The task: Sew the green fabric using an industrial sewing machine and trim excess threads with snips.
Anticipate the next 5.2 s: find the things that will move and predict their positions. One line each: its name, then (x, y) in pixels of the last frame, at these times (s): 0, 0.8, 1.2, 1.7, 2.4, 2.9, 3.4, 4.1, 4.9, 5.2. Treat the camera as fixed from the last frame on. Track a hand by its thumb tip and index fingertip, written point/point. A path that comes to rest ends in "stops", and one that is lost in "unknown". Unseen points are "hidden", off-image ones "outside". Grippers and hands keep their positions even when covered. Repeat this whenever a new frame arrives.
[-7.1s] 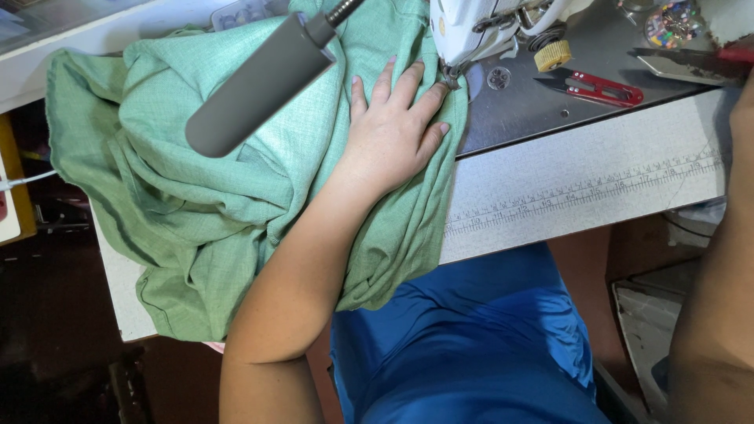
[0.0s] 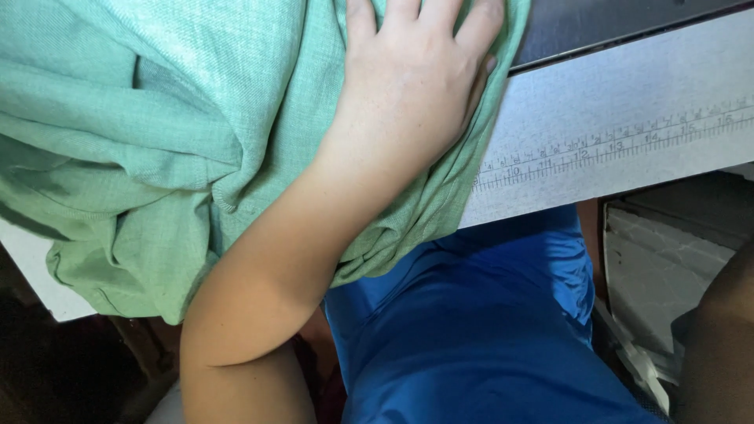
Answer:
green fabric: (224, 118) (198, 93) (211, 103) (209, 103) (217, 105) (222, 102) (230, 105) (236, 96) stops
left hand: (478, 55)/outside (489, 55)/outside (477, 64)/outside (478, 62)/outside (477, 62)/outside (476, 60)/outside (483, 61)/outside (484, 90)/outside stops

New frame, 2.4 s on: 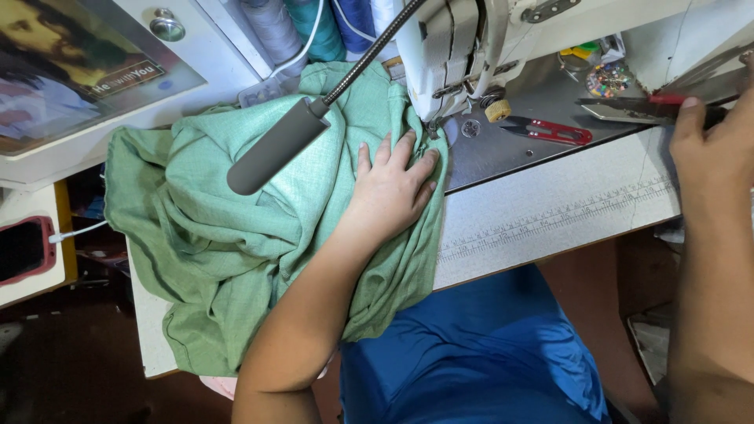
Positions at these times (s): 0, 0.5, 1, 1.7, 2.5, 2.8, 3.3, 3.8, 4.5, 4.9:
left hand: (434, 185)/(432, 154) (433, 185)/(437, 153) (436, 184)/(434, 145) (442, 201)/(430, 144) (438, 196)/(421, 143) (439, 197)/(421, 143) (440, 193)/(421, 140) (441, 187)/(420, 135) (436, 173)/(412, 127) (434, 165)/(410, 120)
right hand: (693, 97)/(750, 57) (712, 98)/outside (735, 111)/outside (467, 186)/(447, 168) (467, 183)/(455, 177) (466, 185)/(456, 179) (465, 185)/(457, 179) (468, 182)/(454, 174) (461, 176)/(450, 164) (461, 173)/(451, 159)

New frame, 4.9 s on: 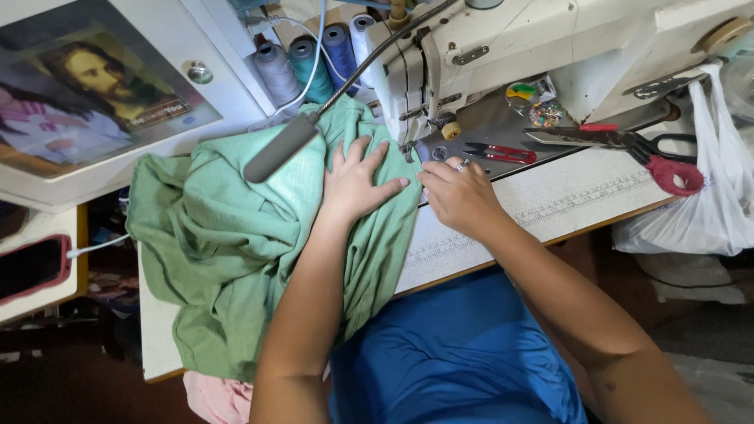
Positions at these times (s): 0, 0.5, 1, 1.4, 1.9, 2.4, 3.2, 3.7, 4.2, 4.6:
green fabric: (277, 231) (282, 241) (290, 243) (293, 223) (297, 218) (297, 218) (292, 231) (292, 239) (298, 238) (303, 239)
left hand: (405, 182)/(385, 148) (376, 281)/(363, 261) (403, 312)/(398, 308) (424, 219)/(423, 191) (419, 219)/(429, 190) (419, 221)/(427, 191) (415, 211)/(420, 183) (416, 208)/(415, 179) (393, 156)/(389, 140) (368, 122)/(362, 122)
right hand: (428, 188)/(420, 178) (425, 207)/(416, 206) (431, 238)/(425, 238) (444, 230)/(430, 224) (443, 225)/(429, 220) (442, 225)/(429, 219) (446, 221)/(431, 214) (451, 220)/(433, 213) (455, 218)/(436, 211) (462, 215)/(442, 208)

